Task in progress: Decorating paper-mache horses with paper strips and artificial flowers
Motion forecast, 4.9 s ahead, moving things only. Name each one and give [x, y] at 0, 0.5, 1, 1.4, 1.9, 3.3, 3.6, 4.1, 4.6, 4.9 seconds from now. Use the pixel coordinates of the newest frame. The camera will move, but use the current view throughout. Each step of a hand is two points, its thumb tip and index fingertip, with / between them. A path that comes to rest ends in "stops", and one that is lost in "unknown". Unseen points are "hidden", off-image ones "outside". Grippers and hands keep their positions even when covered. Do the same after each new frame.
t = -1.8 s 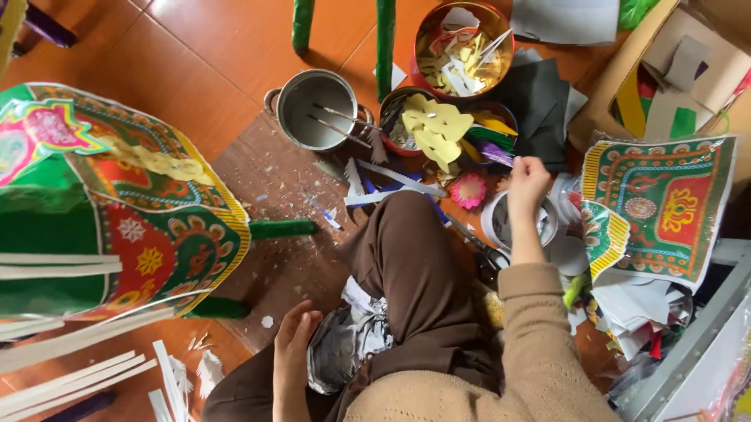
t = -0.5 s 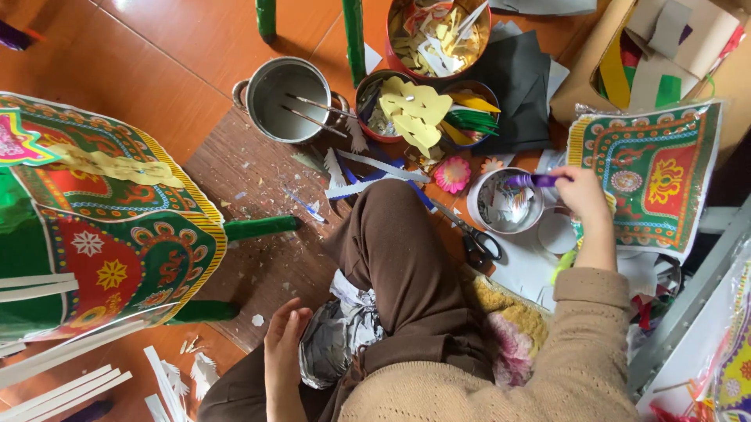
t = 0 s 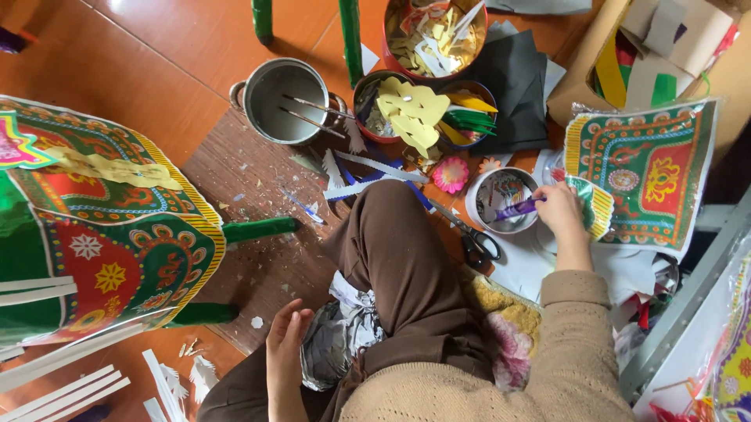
green paper horse ear: hidden hidden hidden [464, 142] [305, 309] [280, 315] [307, 340] [322, 319] [319, 309] [312, 313]
left hand: [295, 313]/[300, 302] [291, 315]/[295, 305] [289, 314]/[294, 303] [296, 315]/[298, 302] [294, 308]/[301, 297] [287, 313]/[293, 310] [318, 337]/[322, 340] [320, 332]/[323, 337] [318, 320]/[324, 324] [312, 321]/[317, 327]
right hand: [537, 199]/[533, 196] [471, 130]/[473, 124] [481, 123]/[476, 122] [480, 143]/[468, 134] [300, 296]/[299, 300] [288, 312]/[269, 325] [311, 342]/[308, 344] [355, 261]/[356, 260] [420, 160]/[432, 151] [425, 165]/[432, 170]

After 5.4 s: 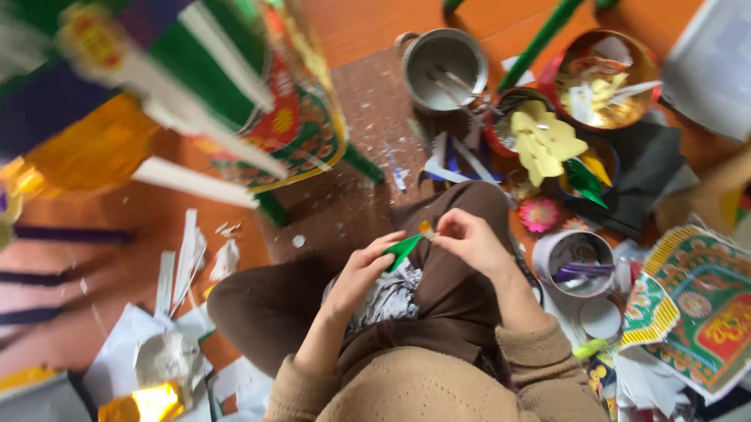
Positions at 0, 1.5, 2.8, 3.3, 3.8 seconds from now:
green paper horse ear: [401, 250] [393, 239] [393, 250] [388, 250] [384, 250]
small gold foil ear insert: [425, 227] [402, 242] hidden hidden [387, 247]
left hand: [393, 258]/[406, 246] [379, 255]/[390, 241] [372, 262]/[375, 259] stops
right hand: [435, 241]/[438, 229] [405, 248]/[405, 236] [384, 265]/[377, 218] [382, 257]/[385, 212] [390, 251]/[392, 210]

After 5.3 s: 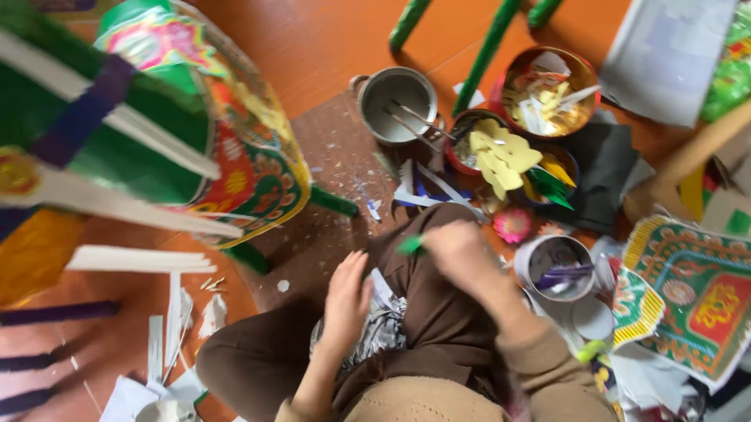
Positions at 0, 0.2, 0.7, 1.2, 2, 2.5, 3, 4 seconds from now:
green paper horse ear: [410, 245] [393, 252] [354, 270] stops
green paper horse ear: hidden hidden [313, 266] [312, 272] [352, 322] [346, 304] [355, 297] [349, 294]
left hand: [371, 280]/[367, 257] [359, 279]/[352, 259] [301, 276]/[309, 268] [303, 281]/[309, 273] [355, 326]/[357, 332] [341, 314]/[346, 315] [350, 306]/[358, 306] [344, 302]/[348, 305]
right hand: [448, 242]/[440, 244] [359, 271]/[360, 273] [359, 148]/[353, 134] [363, 156]/[362, 141] [354, 328]/[354, 325] [466, 226]/[463, 223] [504, 217]/[490, 217] [486, 222]/[495, 205]

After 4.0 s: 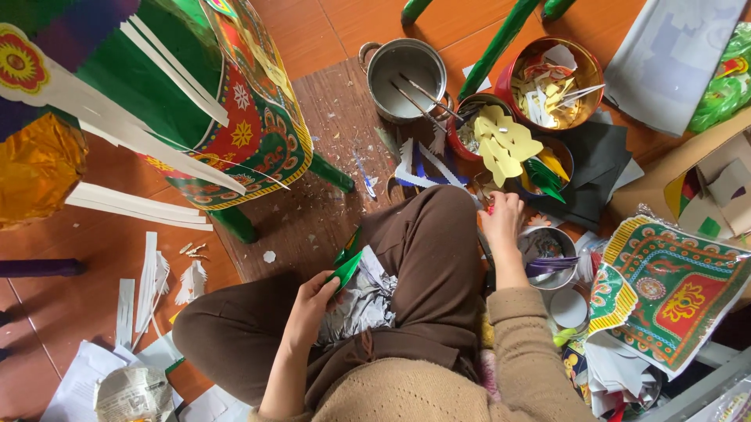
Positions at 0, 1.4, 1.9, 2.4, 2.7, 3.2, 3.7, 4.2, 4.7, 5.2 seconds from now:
green paper horse ear: [345, 271] [386, 260] [365, 260] [371, 263] [370, 262] [373, 268] [339, 268] [338, 271] stops
small white serrated paper cutout: hidden hidden [405, 259] [455, 233] stops
left hand: [339, 278]/[343, 281] [369, 266]/[382, 260] [355, 269]/[368, 265] [363, 270]/[376, 266] [360, 268]/[371, 263] [364, 273]/[376, 269] [327, 279]/[334, 264] [336, 280]/[337, 271] stops
right hand: [481, 210]/[492, 194] [391, 255]/[386, 244] [402, 248]/[401, 235] [461, 242]/[461, 218] [457, 241]/[460, 216] [378, 265]/[376, 259] [339, 280]/[338, 274] [337, 276]/[348, 219] [345, 270]/[351, 216] [349, 266]/[354, 218]

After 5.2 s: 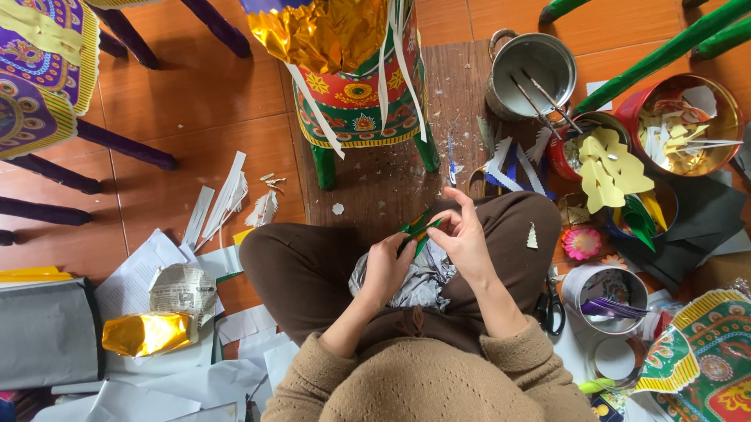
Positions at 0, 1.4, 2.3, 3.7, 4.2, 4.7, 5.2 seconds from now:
green paper horse ear: [417, 222] [408, 212] [381, 202] [347, 167] [360, 168] [365, 170] [370, 167]
green paper horse ear: [417, 238] [416, 220] [391, 216] [372, 180] [374, 185] stops
thin wooden glue brush: [535, 108] [538, 91] [535, 93] [443, 219] [438, 206] stops
left hand: [413, 240]/[414, 239] [401, 232]/[407, 229] [402, 229]/[391, 234] [371, 183]/[369, 205] [367, 189]/[378, 199] [364, 197]/[374, 202] [367, 195]/[373, 204]
right hand: [428, 232]/[448, 187] [534, 111]/[529, 107] [524, 122]/[531, 111] [477, 245]/[466, 233] [480, 235]/[469, 219] [483, 228]/[472, 220] [485, 230]/[470, 223]

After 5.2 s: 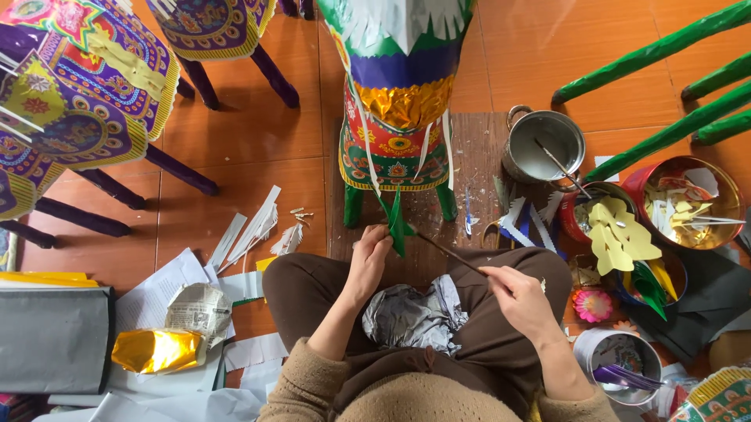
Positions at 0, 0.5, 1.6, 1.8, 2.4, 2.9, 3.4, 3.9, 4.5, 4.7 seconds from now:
green paper horse ear: [391, 213] [394, 212] [599, 45] outside outside outside outside outside outside outside
green paper horse ear: [398, 227] [401, 230] [262, 171] outside outside outside outside outside outside outside
thin wooden glue brush: [451, 253] [534, 191] [562, 198] stops
left hand: [387, 238]/[391, 246] [395, 240]/[399, 242] [286, 187]/[264, 149] [221, 42]/outside unknown
right hand: [491, 280]/[478, 272] [554, 217]/[551, 212] [543, 105]/[555, 94] outside outside outside outside outside outside outside

